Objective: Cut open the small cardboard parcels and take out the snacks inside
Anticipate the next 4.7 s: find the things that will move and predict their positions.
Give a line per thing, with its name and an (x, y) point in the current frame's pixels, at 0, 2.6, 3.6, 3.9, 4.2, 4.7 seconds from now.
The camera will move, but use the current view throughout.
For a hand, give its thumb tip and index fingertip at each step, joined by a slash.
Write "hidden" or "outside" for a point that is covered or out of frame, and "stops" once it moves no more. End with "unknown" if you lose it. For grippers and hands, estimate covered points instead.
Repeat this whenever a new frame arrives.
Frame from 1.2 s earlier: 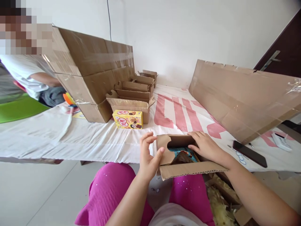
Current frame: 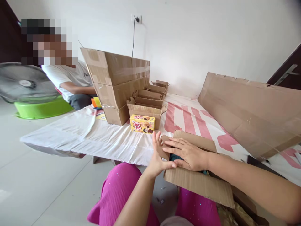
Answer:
open brown cardboard box: (195, 164) (174, 143) (146, 133) (147, 130) stops
blue and gold snack packet: (176, 158) (194, 157) (191, 152) (190, 153) (188, 151) (194, 145)
left hand: (175, 165)/(153, 131) (167, 153)/(158, 139) (137, 144)/(123, 136) (135, 144)/(121, 141) (149, 156)/(145, 152) (199, 149)/(189, 138)
right hand: (173, 165)/(164, 150) (191, 171)/(200, 156) (194, 167)/(200, 154) (193, 166)/(200, 154) (194, 166)/(198, 155) (214, 152)/(206, 149)

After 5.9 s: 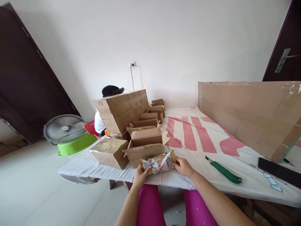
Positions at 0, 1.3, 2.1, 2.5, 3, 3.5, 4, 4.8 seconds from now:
open brown cardboard box: (145, 147) (145, 147) (145, 147) (149, 142) (152, 137) (149, 135) (150, 133) (150, 127)
open brown cardboard box with taped flap: (143, 126) (143, 126) (142, 125) (148, 125) (153, 121) (151, 115) stops
left hand: (152, 165)/(149, 164) (135, 156)/(142, 157) (135, 163)/(138, 162) unknown
right hand: (172, 164)/(174, 165) (174, 163)/(174, 165) (147, 125)/(147, 116) (152, 123)/(152, 120) (155, 118)/(157, 116) (151, 144)/(146, 135) (153, 137)/(153, 135) (152, 163)/(148, 152)

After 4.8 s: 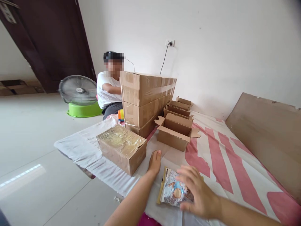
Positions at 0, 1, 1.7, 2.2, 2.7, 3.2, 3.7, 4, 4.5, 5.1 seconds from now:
blue and gold snack packet: (176, 188) (166, 152) stops
cardboard parcel with yellowish tape: (122, 148) (122, 148) (122, 148) (122, 148) (122, 148) (124, 149) (176, 192) (232, 224) outside outside
left hand: (159, 149)/(161, 154) (165, 162)/(164, 156) (163, 164)/(159, 156) (162, 167)/(159, 159) (167, 181)/(166, 167) (117, 133)/(108, 129) (158, 190)/(151, 175) outside/(212, 213) outside/(218, 223) outside/(216, 220)
right hand: (180, 201)/(174, 176) outside/(207, 202) outside outside outside outside outside outside outside outside/(288, 225)

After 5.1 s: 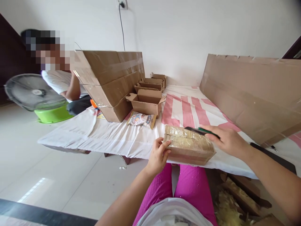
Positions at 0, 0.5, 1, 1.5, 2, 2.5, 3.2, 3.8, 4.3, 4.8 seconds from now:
cardboard parcel with yellowish tape: (189, 145) (189, 147) (189, 147) (189, 148) (189, 148) (189, 146) (190, 146) (191, 147) (192, 149) (191, 154)
green utility knife: (203, 132) (180, 135) (179, 135) (182, 136) (204, 140) (222, 142) hidden hidden (223, 157) (223, 157)
left hand: (168, 150)/(170, 142) (168, 150)/(170, 142) (168, 150)/(169, 142) (168, 150)/(170, 142) (168, 150)/(170, 142) (168, 149)/(170, 141) (168, 146)/(167, 138) (168, 149)/(168, 144) (171, 153)/(170, 147) (173, 155)/(172, 151)
right hand: (208, 134)/(200, 127) (187, 137)/(181, 133) (188, 136)/(183, 132) (191, 138)/(186, 135) unknown

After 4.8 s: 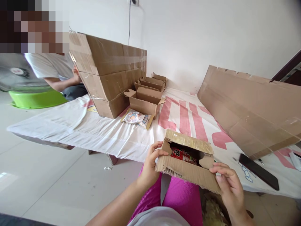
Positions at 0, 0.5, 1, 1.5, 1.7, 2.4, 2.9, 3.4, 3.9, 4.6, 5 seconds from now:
cardboard parcel with yellowish tape: (187, 160) (188, 152) (188, 152) (185, 149) (185, 149) (185, 149) (185, 149) (173, 147) (185, 162) (188, 167) (188, 165)
left hand: (169, 161)/(168, 156) (156, 156)/(159, 152) (156, 155)/(155, 147) (162, 171)/(161, 171) (176, 188)/(177, 186) (181, 192)/(179, 193) (156, 160)/(154, 161) (155, 155)/(151, 150) (163, 171)/(167, 164) (155, 148)/(155, 144) (170, 134)/(175, 135)
right hand: (217, 175)/(216, 173) (206, 164)/(209, 156) (204, 166)/(209, 157) (193, 180)/(193, 173) (179, 197)/(180, 192) (256, 178)/(257, 180) (256, 172)/(255, 174) (193, 185)/(201, 164) (224, 171)/(220, 167) (196, 160)/(199, 145) (194, 158)/(197, 143)

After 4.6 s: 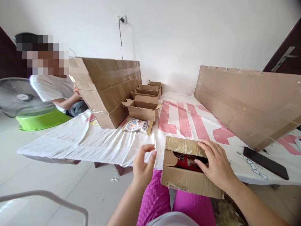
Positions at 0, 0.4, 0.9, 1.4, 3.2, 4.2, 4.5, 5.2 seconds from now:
cardboard parcel with yellowish tape: (190, 166) (191, 164) (189, 160) (189, 156) stops
left hand: (155, 151)/(156, 147) (169, 136)/(174, 136) (167, 135)/(171, 138) (171, 130)/(173, 133) (165, 132)/(163, 134) (164, 135)/(169, 137) (160, 135)/(161, 136) (151, 139)/(147, 141)
right hand: (198, 158)/(198, 143) (195, 156)/(196, 141) (195, 152)/(194, 140) (193, 149)/(193, 137) (194, 146)/(191, 137) (193, 146)/(191, 137) (193, 145)/(192, 138) (196, 141)/(196, 132)

